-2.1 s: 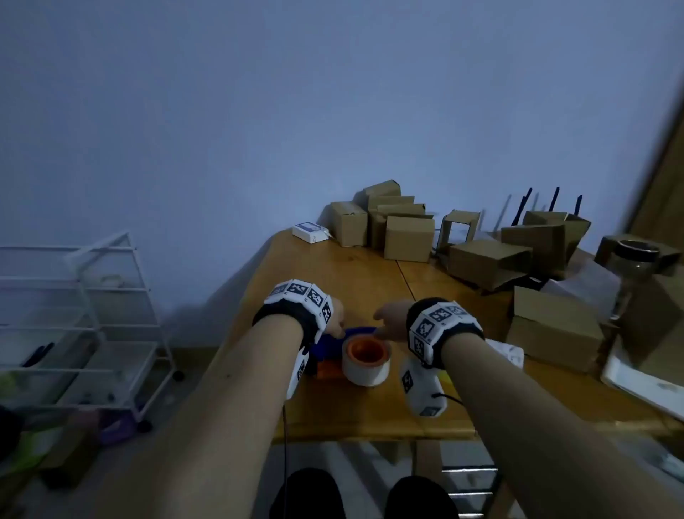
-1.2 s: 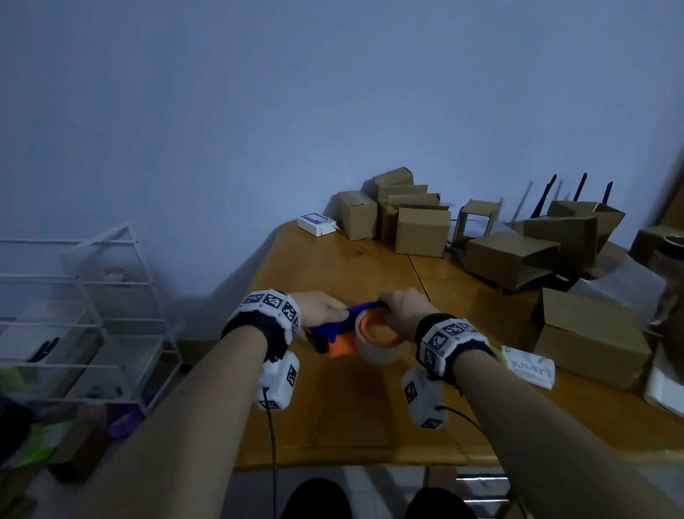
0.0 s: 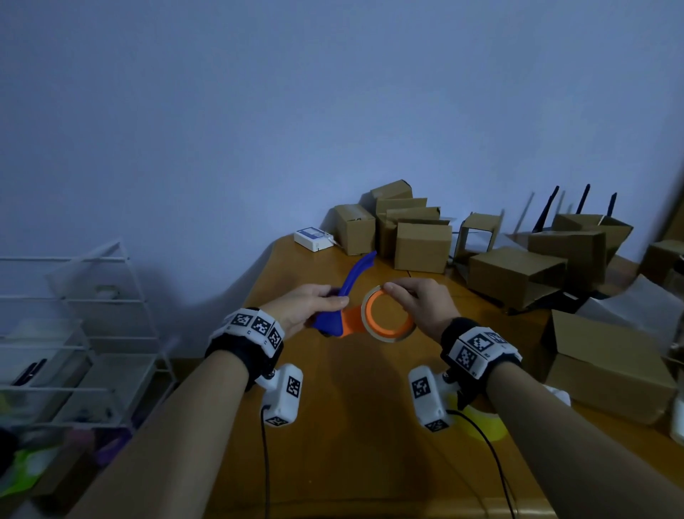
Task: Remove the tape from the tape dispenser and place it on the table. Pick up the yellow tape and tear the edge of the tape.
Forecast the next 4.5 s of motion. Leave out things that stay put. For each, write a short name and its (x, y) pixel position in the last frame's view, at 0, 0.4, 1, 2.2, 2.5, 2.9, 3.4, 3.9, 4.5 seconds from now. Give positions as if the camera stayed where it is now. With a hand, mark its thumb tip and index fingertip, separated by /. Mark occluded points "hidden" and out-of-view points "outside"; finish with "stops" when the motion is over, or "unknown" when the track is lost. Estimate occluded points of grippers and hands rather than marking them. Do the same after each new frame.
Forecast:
orange and blue tape dispenser: (352, 316) (343, 314) (311, 315) (328, 333) (323, 366) (320, 390) (333, 391) stops
clear tape roll with white core: (388, 314) (383, 300) (392, 307) (377, 351) stops
yellow tape roll: (485, 424) (485, 424) (485, 424) (485, 424) (485, 424) (485, 424) (499, 446) (416, 364) (367, 293)
left hand: (350, 299)/(351, 298) (338, 301)/(339, 296) (306, 302)/(308, 305) (322, 317)/(325, 316) (323, 341)/(315, 346) (315, 361)/(310, 366) (315, 354)/(313, 353) (362, 302)/(365, 297) (360, 264)/(358, 256)
right hand: (387, 283)/(384, 283) (390, 268)/(383, 276) (412, 290)/(415, 309) (429, 333)/(437, 336) (441, 344)/(451, 348) (439, 355)/(461, 360) (438, 371)/(454, 374) (394, 319)/(394, 316) (374, 290)/(370, 272)

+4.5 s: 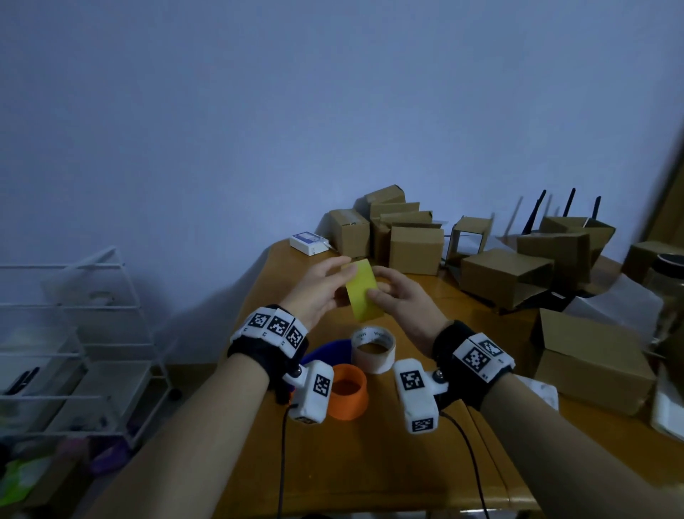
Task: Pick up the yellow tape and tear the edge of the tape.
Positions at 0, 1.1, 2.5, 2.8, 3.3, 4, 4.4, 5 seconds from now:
yellow tape roll: (363, 290) (372, 303) (373, 299) (366, 296) (374, 292) (371, 298) (377, 300) (369, 307)
left hand: (355, 267)/(353, 259) (363, 278)/(364, 268) (369, 298)/(367, 267) (360, 274)/(358, 259) (371, 296)/(375, 263) (365, 295)/(374, 271) (368, 296)/(377, 273) (361, 294)/(368, 279)
right hand: (369, 291)/(365, 274) (365, 287)/(364, 286) (371, 281)/(372, 275) (365, 294)/(365, 274) (379, 283)/(369, 271) (383, 284)/(375, 289) (377, 286)/(383, 295) (370, 299)/(373, 275)

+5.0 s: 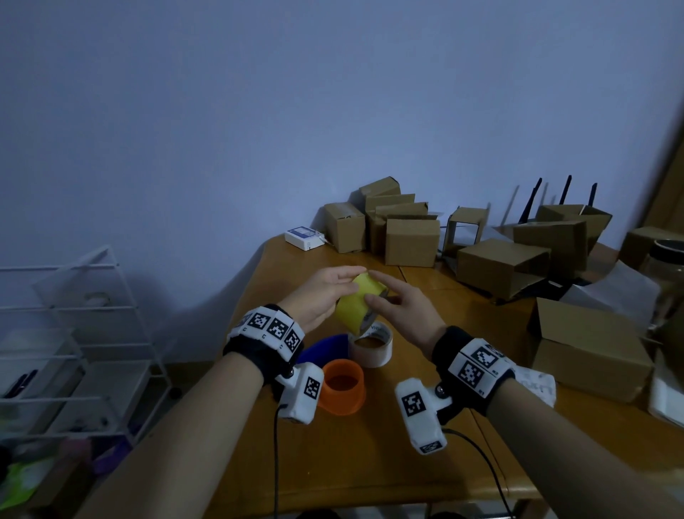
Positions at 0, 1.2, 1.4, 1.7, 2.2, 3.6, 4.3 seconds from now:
left hand: (356, 288)/(364, 273) (361, 270)/(371, 265) (357, 275)/(371, 264) (352, 284)/(371, 266) (365, 276)/(370, 269) (361, 288)/(381, 264) (361, 283)/(378, 267)
right hand: (365, 293)/(368, 269) (378, 286)/(373, 297) (375, 284)/(369, 293) (381, 284)/(373, 284) (374, 294)/(366, 274) (389, 288)/(381, 293) (381, 289)/(373, 284)

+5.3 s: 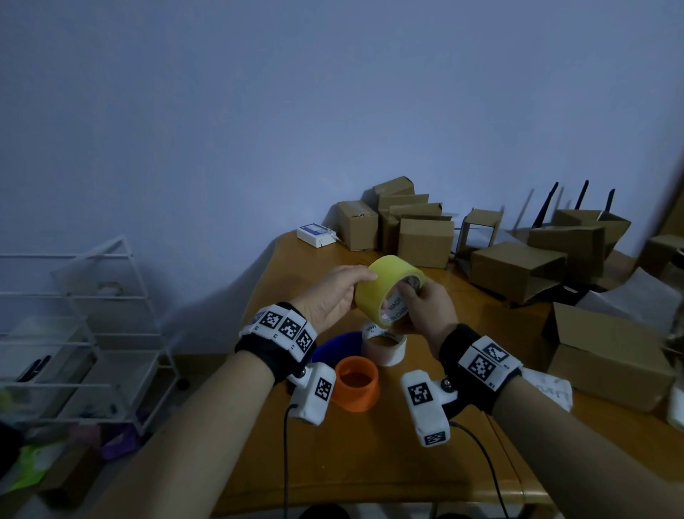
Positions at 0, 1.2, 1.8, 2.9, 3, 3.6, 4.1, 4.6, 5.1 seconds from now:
yellow tape roll: (389, 290) (379, 304) (387, 297) (369, 312) (373, 312) (371, 306) (372, 311) (370, 314) (383, 302)
left hand: (377, 273)/(389, 283) (385, 281)/(392, 289) (387, 282)/(398, 290) (379, 268)/(381, 281) (378, 270)/(381, 281) (365, 270)/(375, 283) (370, 276)/(377, 287) (372, 276)/(378, 288) (366, 279)/(380, 281)
right hand: (396, 281)/(395, 287) (396, 292)/(383, 289) (397, 292)/(393, 302) (379, 271)/(371, 290) (383, 274)/(377, 288) (392, 282)/(374, 280) (392, 287)/(372, 286) (373, 273)/(372, 282) (399, 269)/(397, 272)

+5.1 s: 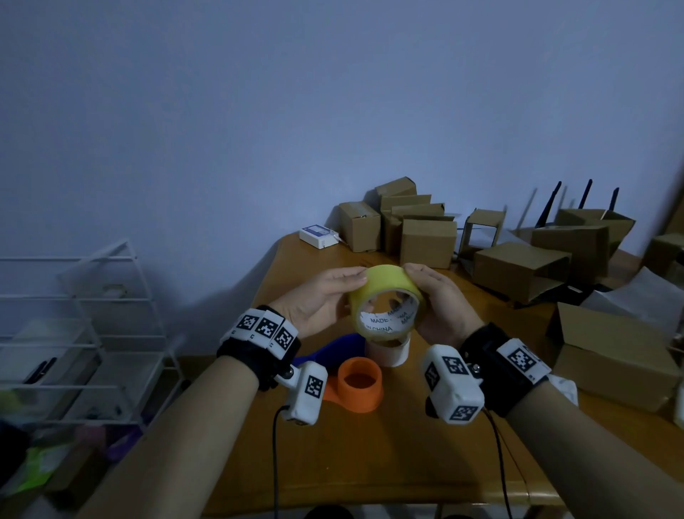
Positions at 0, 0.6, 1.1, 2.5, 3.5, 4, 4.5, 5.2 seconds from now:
yellow tape roll: (386, 303) (377, 314) (378, 315) (370, 327) (379, 282) (377, 280) (379, 273) (385, 255)
left hand: (369, 280)/(383, 281) (375, 287)/(379, 292) (371, 295)/(375, 297) (376, 293)/(377, 293) (377, 266)/(390, 267) (373, 264)/(388, 268) (376, 258)/(390, 261) (382, 243)/(393, 245)
right hand: (402, 269)/(400, 273) (385, 290)/(381, 286) (387, 294)/(382, 290) (369, 295)/(369, 312) (380, 274)/(373, 278) (385, 278)/(378, 284) (387, 266)/(381, 271) (399, 255)/(398, 258)

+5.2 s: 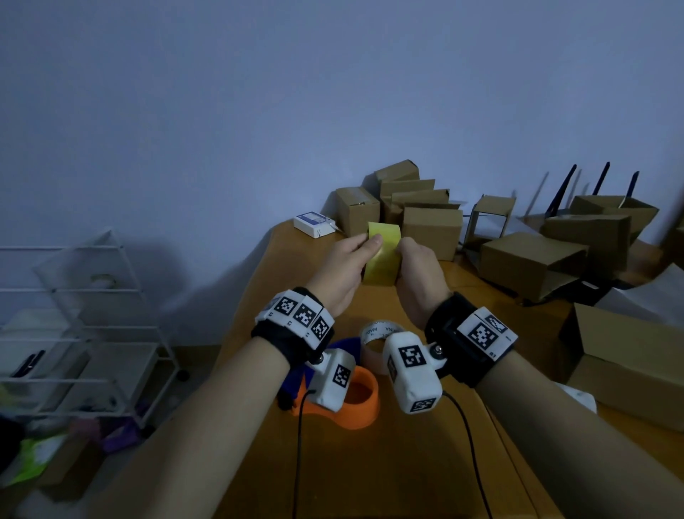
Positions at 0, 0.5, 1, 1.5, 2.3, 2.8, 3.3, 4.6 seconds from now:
yellow tape roll: (383, 254) (379, 258) (386, 262) (379, 264) (378, 272) (381, 273) (385, 270) (381, 265)
left hand: (379, 240)/(392, 241) (379, 236)/(385, 239) (382, 247)/(394, 246) (374, 247)/(388, 246) (369, 253)/(383, 253) (372, 254)/(381, 252) (377, 256)/(388, 254) (372, 255)/(382, 254)
right hand: (398, 253)/(398, 258) (390, 255)/(386, 257) (393, 256)/(394, 264) (391, 264)/(387, 261) (380, 269)/(367, 260) (383, 270)/(367, 261) (383, 271)/(370, 267) (370, 272)/(363, 263)

